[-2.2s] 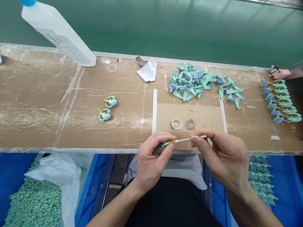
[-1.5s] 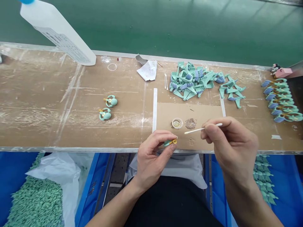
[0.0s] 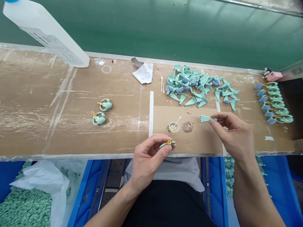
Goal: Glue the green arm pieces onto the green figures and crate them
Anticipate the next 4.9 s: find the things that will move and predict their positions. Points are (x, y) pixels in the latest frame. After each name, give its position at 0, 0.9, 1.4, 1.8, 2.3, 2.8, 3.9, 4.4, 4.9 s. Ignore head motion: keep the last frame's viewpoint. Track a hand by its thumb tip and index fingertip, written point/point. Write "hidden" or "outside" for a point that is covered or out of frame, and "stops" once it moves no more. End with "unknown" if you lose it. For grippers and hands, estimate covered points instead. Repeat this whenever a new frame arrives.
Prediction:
green figure with yellow stem: (168, 144) (169, 147) (168, 152) (172, 156) (171, 159) (167, 156) (278, 128) hidden hidden
green arm piece: (207, 119) (187, 145) (180, 157) (181, 165) (180, 165) (160, 175) (262, 127) hidden hidden
left hand: (172, 146)/(172, 145) (174, 147)/(175, 144) (173, 150)/(176, 147) (172, 156)/(180, 154) (172, 156)/(181, 154) (163, 156)/(169, 155) (158, 140)/(170, 133) (152, 147)/(156, 134) (97, 117)/(94, 119)
right hand: (212, 122)/(212, 119) (188, 143)/(187, 141) (179, 150)/(181, 155) (181, 154)/(184, 162) (181, 155)/(185, 164) (174, 166)/(173, 165) (277, 127)/(274, 128) unknown

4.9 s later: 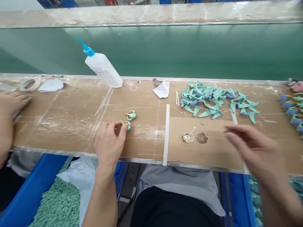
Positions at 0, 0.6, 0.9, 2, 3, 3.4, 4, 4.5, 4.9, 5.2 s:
white cotton swab: (191, 132) (193, 134) (196, 136) (207, 138) (197, 151) (201, 149) (200, 150) (200, 153) stops
green figure with yellow stem: (126, 126) (158, 143) (169, 146) (173, 150) (176, 154) (179, 153) stops
left hand: (126, 124)/(123, 125) (164, 145)/(159, 136) (178, 147)/(175, 139) (182, 151)/(184, 149) (184, 154)/(187, 151) (185, 153)/(188, 154) (186, 155)/(189, 156) stops
right hand: (220, 135)/(219, 131) (190, 135)/(191, 140) (197, 136)/(198, 141) (207, 140)/(205, 138) (199, 151)/(197, 158) (205, 149)/(203, 155) (201, 149)/(201, 157) (202, 153)/(200, 160) (203, 154)/(202, 160) (205, 151)/(204, 159)

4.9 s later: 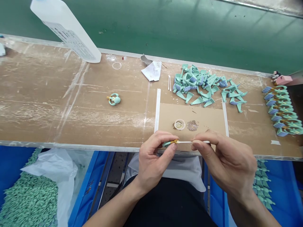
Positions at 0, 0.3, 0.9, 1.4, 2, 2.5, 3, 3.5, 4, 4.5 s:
white cotton swab: (193, 142) (194, 141) (195, 141) (193, 124) (185, 121) stops
green figure with yellow stem: (169, 143) (170, 144) (172, 144) (170, 143) (167, 140) (170, 137) (172, 141) (176, 145) (179, 150) (167, 146)
green arm piece: hidden hidden hidden (199, 101) (196, 99) (193, 139) (184, 149) (187, 153) (188, 158) (177, 156)
left hand: (175, 144)/(179, 142) (175, 145)/(180, 143) (176, 145)/(182, 144) (174, 144)/(178, 141) (170, 140)/(173, 138) (174, 139)/(177, 136) (176, 143)/(180, 138) (177, 146)/(184, 141) (177, 151)/(186, 149) (177, 149)/(179, 147)
right hand: (195, 142)/(194, 148) (197, 139)/(196, 147) (196, 139)/(196, 148) (193, 123)/(192, 129) (199, 100)/(192, 103) (192, 136)/(191, 136) (183, 145)/(183, 148) (185, 143)/(186, 153) (187, 148)/(189, 158) (176, 154)/(179, 159)

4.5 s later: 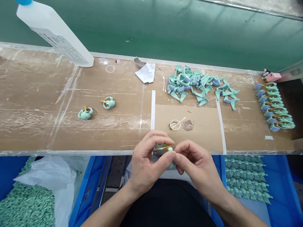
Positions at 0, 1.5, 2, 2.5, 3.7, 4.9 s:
white cotton swab: (180, 122) (180, 122) (180, 122) (180, 122) (180, 127) (187, 138)
green figure with yellow stem: (162, 148) outside (290, 133) stops
green figure with yellow stem: (85, 113) (85, 113) (85, 113) (85, 115) (155, 137) (167, 143)
green arm piece: (171, 158) (285, 133) (278, 135) stops
left hand: (172, 150)/(174, 148) (177, 142)/(186, 132) (145, 138)/(147, 120) (81, 112)/(81, 117) (160, 134)/(165, 133) (175, 143)/(178, 140)
right hand: (171, 155)/(175, 160) (295, 133)/(292, 134) unknown

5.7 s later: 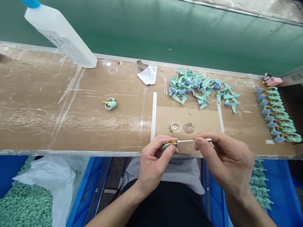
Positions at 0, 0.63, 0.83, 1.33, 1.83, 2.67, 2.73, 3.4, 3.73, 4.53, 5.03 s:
white cotton swab: (194, 141) (191, 142) (191, 143) (190, 147) (192, 144) (193, 145) (193, 146) (197, 145) (188, 125) (180, 122) (180, 122)
left hand: (176, 145)/(179, 145) (176, 147)/(180, 147) (177, 147)/(181, 148) (174, 147)/(178, 145) (174, 148)/(179, 145) (176, 150)/(182, 148) (176, 149)/(182, 147) (177, 149)/(181, 147) (177, 153)/(179, 147) (173, 150)/(177, 144) (176, 149)/(177, 144)
right hand: (197, 140)/(195, 147) (194, 140)/(191, 148) (193, 141)/(191, 149) (195, 145)/(193, 153) (196, 143)/(195, 151) (195, 143)/(195, 152) (194, 144)/(195, 152) (200, 142)/(199, 148) (188, 122)/(187, 129) (205, 111)/(203, 109) (205, 109)/(200, 108)

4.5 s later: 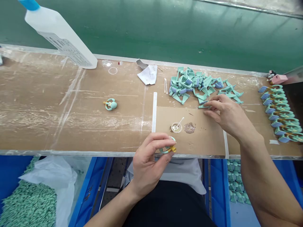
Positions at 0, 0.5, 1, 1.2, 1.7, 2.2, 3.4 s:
green figure with yellow stem: (169, 147) (171, 147) (173, 147) (171, 146) (172, 146) (169, 149) (172, 159)
green arm piece: (205, 105) (203, 102) (205, 101) (212, 96) (218, 122) (185, 154) (181, 169)
left hand: (173, 151)/(177, 145) (177, 150)/(177, 145) (178, 151)/(178, 146) (176, 149)/(177, 145) (177, 149)/(178, 145) (175, 149)/(178, 147) (172, 161)/(185, 157)
right hand: (206, 111)/(205, 109) (206, 109)/(201, 108) (203, 106)/(205, 105) (211, 103)/(214, 104) (217, 129)/(215, 129) (186, 148)/(188, 155) (182, 156)/(185, 166)

